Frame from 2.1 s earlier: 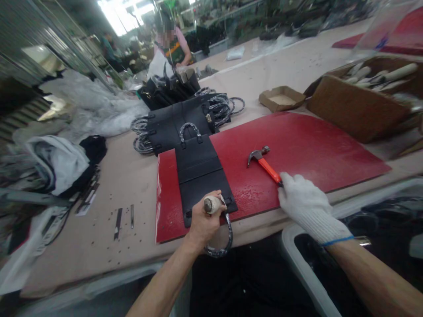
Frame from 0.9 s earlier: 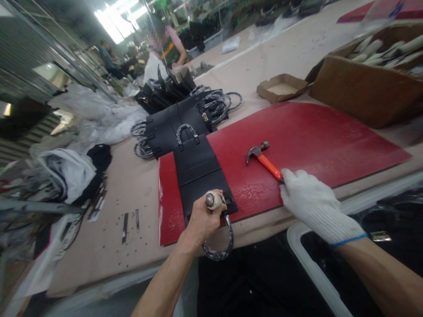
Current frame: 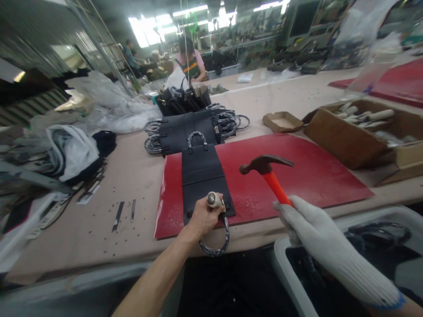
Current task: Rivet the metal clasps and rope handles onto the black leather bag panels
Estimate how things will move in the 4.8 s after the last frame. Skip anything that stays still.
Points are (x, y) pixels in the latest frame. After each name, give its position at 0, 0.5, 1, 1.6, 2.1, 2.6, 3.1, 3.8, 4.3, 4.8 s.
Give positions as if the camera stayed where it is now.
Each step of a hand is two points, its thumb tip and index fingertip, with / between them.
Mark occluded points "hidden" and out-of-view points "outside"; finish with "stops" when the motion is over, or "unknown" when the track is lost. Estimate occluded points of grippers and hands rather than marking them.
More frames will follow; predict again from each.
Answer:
claw hammer with orange and black handle: (286, 203) (290, 208) (288, 207) (287, 208) (289, 203) (320, 169) (296, 196) (273, 193) (265, 189) (265, 189)
pronged punch with white wrapped grip: (214, 201) (215, 201) (216, 202) (217, 201) (220, 198) (223, 196) (224, 197) (222, 196) (198, 185) (142, 201)
left hand: (222, 208)/(223, 199) (224, 207)/(224, 200) (224, 207)/(224, 200) (225, 208)/(225, 201) (226, 206)/(226, 203) (225, 206)/(226, 205) (226, 205)/(228, 205) (226, 206)/(226, 203) (210, 186)/(208, 186) (148, 205)/(145, 211)
right hand: (278, 204)/(282, 216) (279, 215)/(287, 228) (273, 216)/(281, 226) (273, 216)/(282, 227) (281, 204)/(283, 213) (296, 185)/(298, 195) (290, 198)/(284, 201) (269, 195)/(270, 188) (232, 214)/(228, 198) (239, 206)/(237, 192)

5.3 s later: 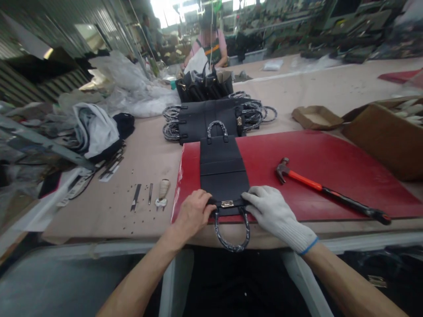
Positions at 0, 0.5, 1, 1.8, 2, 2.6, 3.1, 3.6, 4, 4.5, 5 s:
flat dark steel chisel punch: (135, 197) (135, 197) (135, 197) (135, 197) (135, 197) (135, 197) (135, 192) (138, 186) (195, 189) (213, 196) (215, 200)
left hand: (209, 203)/(209, 200) (216, 206)/(218, 208) (206, 212)/(211, 216) (211, 213)/(218, 209) (212, 214)/(218, 209) (185, 196)/(191, 191) (138, 194)/(134, 196) (142, 186)/(140, 190) (197, 189)/(194, 184) (216, 198)/(216, 195) (217, 202)/(218, 198)
right hand: (248, 204)/(243, 197) (246, 203)/(241, 203) (251, 206)/(240, 207) (242, 211)/(239, 196) stops

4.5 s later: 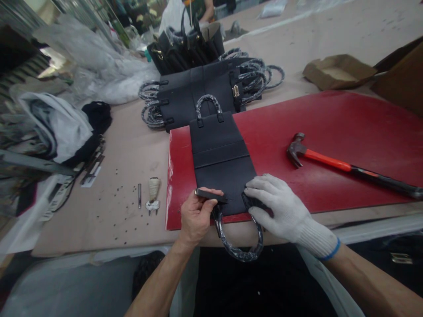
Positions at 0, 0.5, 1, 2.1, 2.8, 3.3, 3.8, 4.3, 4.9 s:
claw hammer with orange and black handle: (351, 169) (351, 169) (351, 169) (357, 168) (326, 171) (324, 170) stops
flat dark steel chisel punch: (210, 195) (214, 201) (217, 200) (224, 196) (202, 195) (201, 193) (211, 193) (212, 193) (216, 196)
left hand: (215, 197)/(215, 193) (217, 203)/(218, 197) (219, 201)/(222, 197) (224, 200)/(230, 195) (211, 193)/(208, 191) (212, 192)/(209, 187) (219, 196)/(219, 194) (220, 195)/(220, 193) (222, 197)/(223, 195)
right hand: (251, 207)/(245, 195) (251, 206)/(245, 194) (252, 207)/(245, 194) (360, 170)/(360, 163) (322, 171)/(327, 176) (321, 171)/(325, 177) stops

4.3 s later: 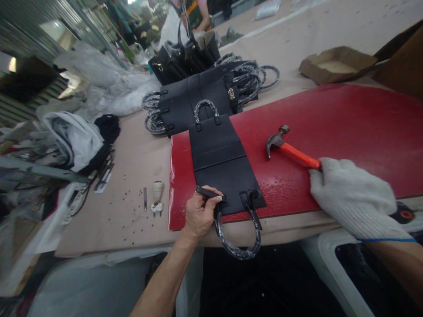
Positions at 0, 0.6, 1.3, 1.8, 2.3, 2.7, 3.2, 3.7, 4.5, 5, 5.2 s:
claw hammer with orange and black handle: (320, 166) (320, 166) (321, 165) (287, 223) (336, 225) (299, 193) (260, 180) stops
flat dark steel chisel punch: (209, 193) (212, 196) (217, 195) (219, 193) (221, 191) (220, 192) (220, 201) (209, 195) (213, 194) (219, 192) (218, 192)
left hand: (217, 195)/(217, 193) (219, 197)/(220, 195) (221, 198)/(224, 196) (223, 198)/(225, 197) (225, 198)/(227, 197) (225, 198)/(227, 198) (223, 202)/(227, 199) (217, 197)/(219, 194) (222, 197)/(224, 194) (224, 195)/(228, 193) (225, 196)/(228, 193)
right hand: (315, 166)/(322, 173) (315, 165)/(323, 171) (314, 165)/(321, 171) (277, 206)/(284, 216) (296, 219)/(306, 222) (280, 193)/(288, 203) (249, 183)/(258, 184) (251, 183)/(260, 186) stops

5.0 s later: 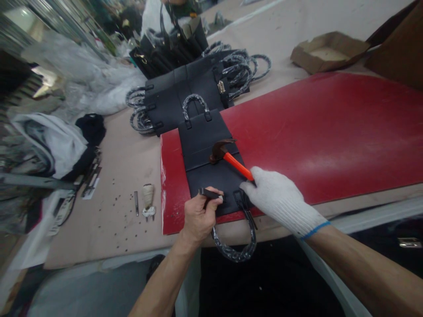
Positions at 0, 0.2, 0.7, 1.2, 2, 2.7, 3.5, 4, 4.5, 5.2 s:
claw hammer with orange and black handle: (253, 178) (253, 180) (257, 184) (276, 196) hidden (360, 176) (325, 178) stops
flat dark steel chisel punch: (211, 194) (210, 194) (214, 195) (219, 194) (221, 191) (219, 193) (159, 189) (132, 203) hidden hidden
left hand: (217, 197)/(220, 194) (218, 197)/(220, 194) (220, 198)/(224, 195) (223, 199)/(227, 197) (224, 198)/(227, 197) (223, 199)/(225, 198) (169, 188)/(170, 186) (133, 210)/(135, 213) (141, 197)/(140, 199) (137, 193)/(133, 192)
right hand: (246, 182)/(253, 184) (246, 183)/(253, 184) (244, 180)/(252, 184) (261, 173)/(274, 190) (317, 232)/(325, 234) (344, 170)/(346, 174) (236, 202)/(228, 182) (235, 196)/(228, 180) (234, 196)/(228, 179) (235, 200)/(227, 182)

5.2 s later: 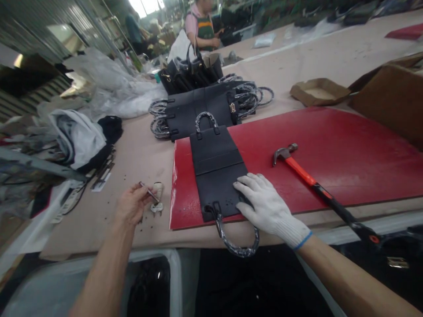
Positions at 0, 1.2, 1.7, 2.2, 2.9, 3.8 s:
claw hammer with orange and black handle: (315, 184) (315, 184) (315, 184) (324, 189) (332, 187) (366, 193)
thin round silver hole punch: (149, 192) (221, 191) (223, 192) (224, 191) (227, 192) (227, 193)
left hand: (153, 187)/(148, 186) (223, 193)/(226, 193) (227, 194)/(229, 195) (227, 194)/(229, 196) (228, 196)/(233, 197) (229, 198)/(233, 200)
right hand: (240, 202)/(234, 185) (241, 201)/(235, 185) (241, 201)/(236, 186) (286, 184)/(288, 171) (321, 189)/(313, 184) (296, 204)/(297, 209)

